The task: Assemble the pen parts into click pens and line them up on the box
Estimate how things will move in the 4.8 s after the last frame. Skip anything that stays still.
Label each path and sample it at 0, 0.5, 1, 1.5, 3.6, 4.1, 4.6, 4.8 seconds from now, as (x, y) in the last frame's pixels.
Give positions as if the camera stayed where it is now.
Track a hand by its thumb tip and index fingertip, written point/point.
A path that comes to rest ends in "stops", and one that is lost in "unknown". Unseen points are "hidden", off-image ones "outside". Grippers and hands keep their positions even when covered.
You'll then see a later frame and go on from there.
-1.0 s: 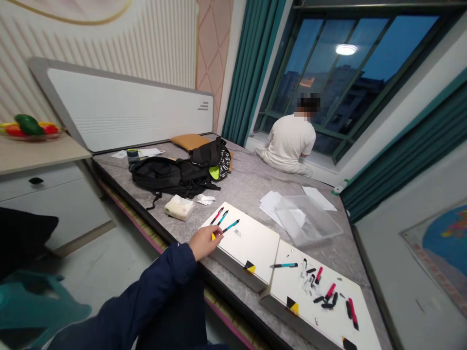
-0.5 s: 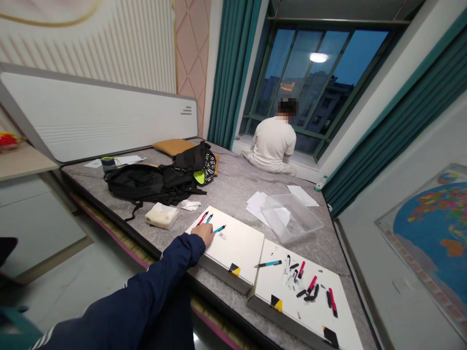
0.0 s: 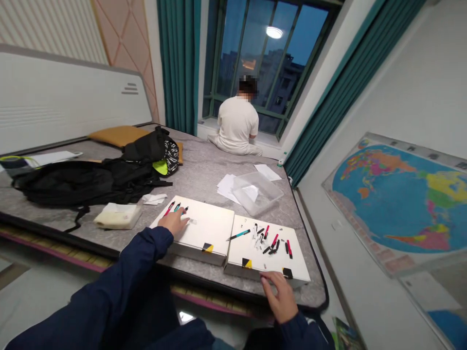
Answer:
teal click pen with black grip: (239, 234) (240, 233) (237, 232) (214, 269) hidden hidden (200, 294) (203, 285)
left hand: (191, 219)/(189, 215) (237, 236)/(236, 230) (234, 235)/(232, 234) (211, 280)/(209, 278) unknown
right hand: (264, 278)/(259, 275) (273, 260)/(269, 257) (272, 262)/(268, 261) (243, 277)/(240, 272) (251, 233)/(253, 230) (252, 234)/(254, 231) (253, 233)/(254, 233) (247, 238)/(246, 237)

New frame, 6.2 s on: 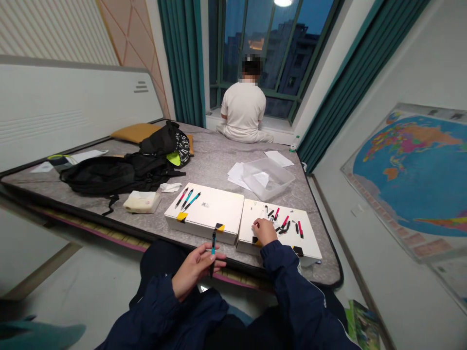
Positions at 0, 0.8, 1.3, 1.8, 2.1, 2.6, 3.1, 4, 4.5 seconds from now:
teal click pen with black grip: (213, 251) (214, 252) (222, 233) (233, 205) (235, 208) (234, 208) (234, 208) (234, 208) (245, 214)
left hand: (216, 255)/(216, 248) (217, 255)/(217, 250) (225, 237)/(224, 234) (238, 206)/(238, 207) (239, 208)/(238, 209) (238, 209)/(237, 209) (238, 209)/(238, 209) (237, 208)/(237, 209) (249, 214)/(247, 220)
right hand: (253, 226)/(253, 226) (295, 218)/(294, 219) (299, 236)/(298, 237) (298, 222)/(301, 227) (315, 225)/(312, 234) (311, 230)/(309, 238) (290, 234)/(287, 235) (291, 223)/(288, 220) (301, 233)/(300, 224)

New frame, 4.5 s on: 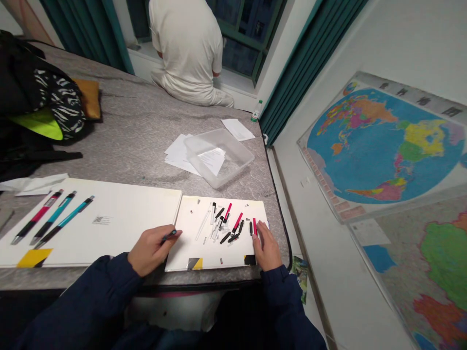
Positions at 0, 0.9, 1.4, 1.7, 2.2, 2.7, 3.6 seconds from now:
teal click pen with black grip: (171, 235) (209, 241) (168, 227) (163, 223) (156, 223) (141, 227) (126, 228)
left hand: (178, 235)/(176, 243) (214, 244)/(222, 230) (178, 226)/(182, 235) (170, 223)/(179, 233) (163, 221)/(175, 231) (145, 222)/(166, 234) (132, 229)/(145, 239)
right hand: (256, 237)/(256, 224) (260, 238)/(257, 225) (269, 238)/(262, 230) (269, 238)/(263, 232) (246, 264)/(242, 258) (225, 264)/(222, 263) (233, 257)/(236, 256)

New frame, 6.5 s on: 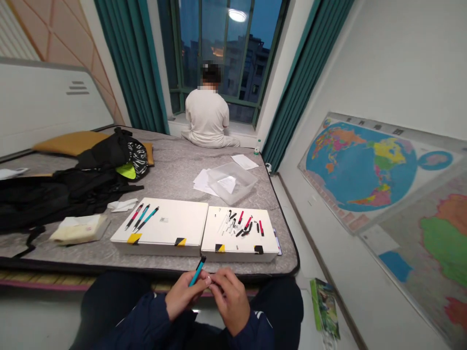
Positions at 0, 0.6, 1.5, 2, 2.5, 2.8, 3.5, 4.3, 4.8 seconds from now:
teal click pen with black grip: (196, 275) (214, 298) (217, 308) (216, 307) (216, 308) (213, 310) (217, 308) (198, 298) (186, 277)
left hand: (212, 276)/(208, 284) (213, 303)/(213, 315) (217, 316)/(225, 315) (215, 318)/(222, 310) (214, 318)/(219, 307) (213, 320)/(220, 310) (204, 313)/(222, 303) (202, 310)/(214, 311) (171, 278)/(191, 271)
right hand: (214, 283)/(207, 280) (232, 296)/(226, 293) (229, 312)/(223, 309) (228, 302)/(232, 324) (230, 300)/(230, 315) (227, 305)/(228, 320) (227, 309)/(228, 317) (209, 325)/(214, 330) (286, 261)/(281, 265)

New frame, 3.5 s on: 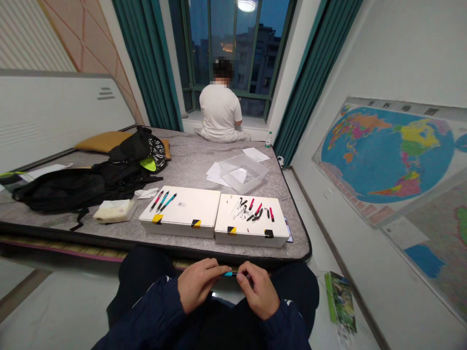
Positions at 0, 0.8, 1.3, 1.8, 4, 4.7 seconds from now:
teal click pen with black grip: (228, 274) (212, 264) (201, 250) (206, 246) (176, 204) (176, 204)
left hand: (218, 276)/(232, 270) (215, 270)/(226, 273) (188, 248)/(206, 244) (197, 244)/(210, 240) (216, 206)/(218, 205) (239, 206)/(238, 204)
right hand: (238, 274)/(238, 282) (222, 283)/(226, 290) (295, 243)/(290, 248) (289, 233)/(285, 223) unknown

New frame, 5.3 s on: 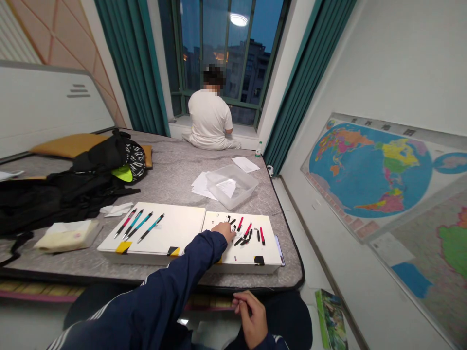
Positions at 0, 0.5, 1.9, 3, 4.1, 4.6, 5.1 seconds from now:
white pen barrel: hidden (224, 229) (183, 225) (185, 227) (184, 223) (187, 268) (197, 294)
left hand: (233, 232)/(230, 228) (226, 226)/(224, 229) (185, 226)/(185, 225) (186, 228)/(187, 226) (184, 223)/(189, 228) (186, 273)/(191, 280) (197, 299)/(201, 308)
right hand: (242, 300)/(233, 298) (249, 269)/(245, 265) (236, 220)/(234, 222) (245, 231)/(244, 231) (210, 226)/(211, 221) (191, 255)/(194, 257) (200, 286)/(201, 286)

